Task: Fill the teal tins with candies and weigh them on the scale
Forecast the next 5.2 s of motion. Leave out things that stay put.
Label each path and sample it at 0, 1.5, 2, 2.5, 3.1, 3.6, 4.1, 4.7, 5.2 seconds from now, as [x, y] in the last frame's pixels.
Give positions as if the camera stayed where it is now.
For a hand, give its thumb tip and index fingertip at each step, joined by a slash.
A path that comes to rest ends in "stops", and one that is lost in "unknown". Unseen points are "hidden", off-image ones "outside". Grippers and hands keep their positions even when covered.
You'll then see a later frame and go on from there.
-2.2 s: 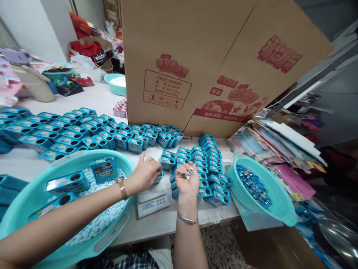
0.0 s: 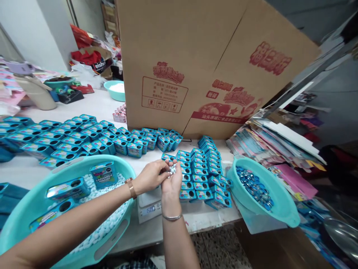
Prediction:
teal candy tin: hidden [155, 183] [155, 183] [155, 183] [155, 183] [155, 183] [160, 167] [173, 169] [173, 169]
handful of white candies: [172, 169] [171, 171] [186, 173] [186, 176] [185, 176] [192, 179] [214, 190] [217, 195] [213, 197]
left hand: [168, 173]/[170, 173] [165, 173]/[166, 175] [158, 177]/[160, 178] [157, 165]/[158, 163] [157, 173]/[162, 172] [155, 156]/[157, 152] [158, 170]/[161, 163] [169, 171]/[175, 167] [170, 171]/[176, 164]
right hand: [178, 162]/[175, 163] [176, 163]/[175, 163] [193, 167]/[192, 167] [193, 169]/[192, 169] [190, 168]/[190, 168] [197, 170]/[197, 171] [218, 180]/[218, 182] [222, 186]/[221, 188] [217, 187]/[217, 189]

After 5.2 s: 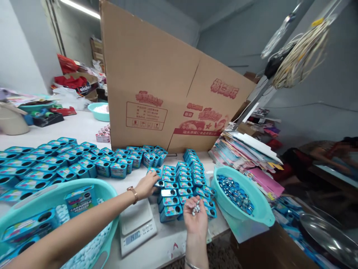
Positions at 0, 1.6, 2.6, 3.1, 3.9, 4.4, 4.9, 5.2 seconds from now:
teal candy tin: [20, 253] [20, 253] [20, 253] outside [119, 200] [138, 201] stops
handful of white candies: [196, 208] hidden hidden hidden [175, 223] [184, 217] [173, 199] [169, 192]
left hand: [156, 188]/[162, 180] [160, 185]/[152, 166] [195, 264]/[194, 224] [31, 239]/[39, 212] [120, 204]/[123, 181] [138, 206]/[135, 174] [109, 211]/[106, 184] [126, 210]/[129, 185]
right hand: [199, 197]/[199, 199] [189, 218]/[188, 226] [208, 215]/[208, 222] unknown

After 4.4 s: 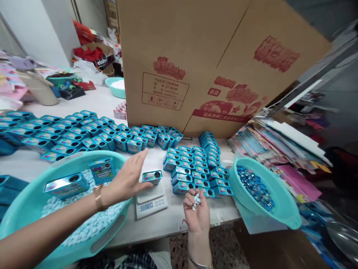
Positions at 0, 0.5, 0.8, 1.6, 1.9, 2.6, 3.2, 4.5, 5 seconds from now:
handful of white candies: [196, 201] [187, 182] [183, 174] [169, 163] [172, 164] [203, 186] [169, 168] hidden hidden
left hand: [151, 183]/[149, 152] [124, 184]/[121, 158] [140, 185]/[143, 162] [160, 178]/[164, 169] [159, 180]/[163, 168] [138, 181]/[140, 164] [157, 183]/[159, 171] [149, 183]/[150, 166] [148, 183]/[149, 166]
right hand: [200, 190]/[198, 192] [192, 173]/[189, 175] [187, 166]/[185, 168] [176, 157]/[170, 159] [178, 157]/[174, 160] [206, 178]/[205, 182] [176, 161]/[171, 163] [183, 169]/[177, 171] [160, 169]/[156, 168]

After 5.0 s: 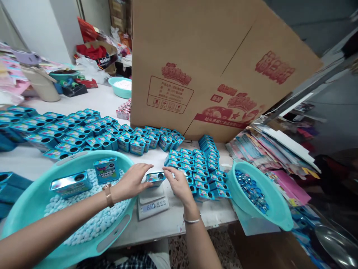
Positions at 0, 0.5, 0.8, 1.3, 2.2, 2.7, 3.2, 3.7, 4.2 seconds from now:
teal candy tin: [156, 179] [155, 179] [154, 179] [157, 178] [227, 199] hidden hidden hidden hidden
teal candy tin: [71, 185] [71, 185] [71, 185] [71, 185] [79, 181] [84, 179] [109, 176] [156, 179] [154, 176]
handful of white candies: hidden hidden hidden hidden hidden hidden [186, 198] [199, 215] hidden
left hand: [153, 184]/[154, 167] [151, 183]/[153, 167] [151, 185]/[153, 169] [155, 185]/[159, 173] [237, 215]/[242, 201] [99, 182]/[95, 161] [112, 184]/[109, 170] [156, 185]/[158, 163] [134, 181]/[127, 155]

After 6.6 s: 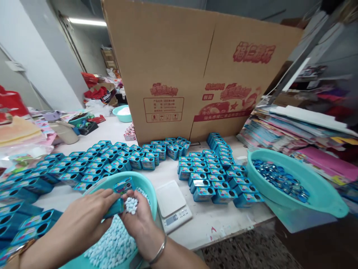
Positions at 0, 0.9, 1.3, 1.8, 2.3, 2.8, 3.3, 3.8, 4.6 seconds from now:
teal candy tin: [114, 207] [171, 189] [167, 189] [165, 187] [177, 189] [234, 196] hidden hidden hidden
teal candy tin: [123, 186] [123, 186] [123, 186] [123, 186] [123, 186] [123, 186] [127, 190] [128, 186] [170, 188]
handful of white candies: [131, 205] [208, 185] [197, 179] [185, 173] [220, 185] [314, 236] [247, 204] [224, 198] [214, 192]
left hand: [107, 214]/[122, 202] [172, 197]/[169, 174] [157, 193]/[144, 166] [167, 198]/[162, 173] [178, 193]/[182, 185] [243, 210]/[248, 204] [134, 181]/[127, 170] [136, 189]/[131, 181] [162, 192]/[148, 164]
right hand: [134, 190]/[134, 190] [212, 175]/[209, 173] [199, 168]/[196, 170] [187, 160]/[184, 164] [224, 173]/[222, 177] [319, 218]/[316, 223] [247, 193]/[250, 197] [223, 187]/[223, 190] [216, 178]/[215, 181]

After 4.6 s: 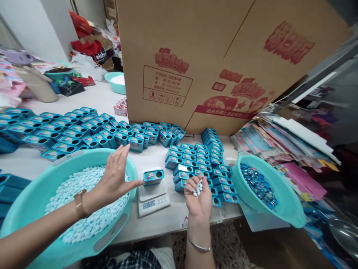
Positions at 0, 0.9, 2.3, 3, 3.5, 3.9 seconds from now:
handful of white candies: [198, 188] [172, 166] [173, 170] [181, 172] [178, 169] [177, 170]
left hand: [144, 180]/[132, 147] [155, 183]/[158, 163] [167, 171]/[171, 171] [163, 169]/[164, 170] [173, 176]/[176, 177] [173, 176]/[175, 181]
right hand: [203, 176]/[202, 179] [180, 154]/[175, 157] [180, 157]/[177, 161] [188, 163]/[187, 166] [184, 159]/[181, 162] [181, 160]/[178, 162]

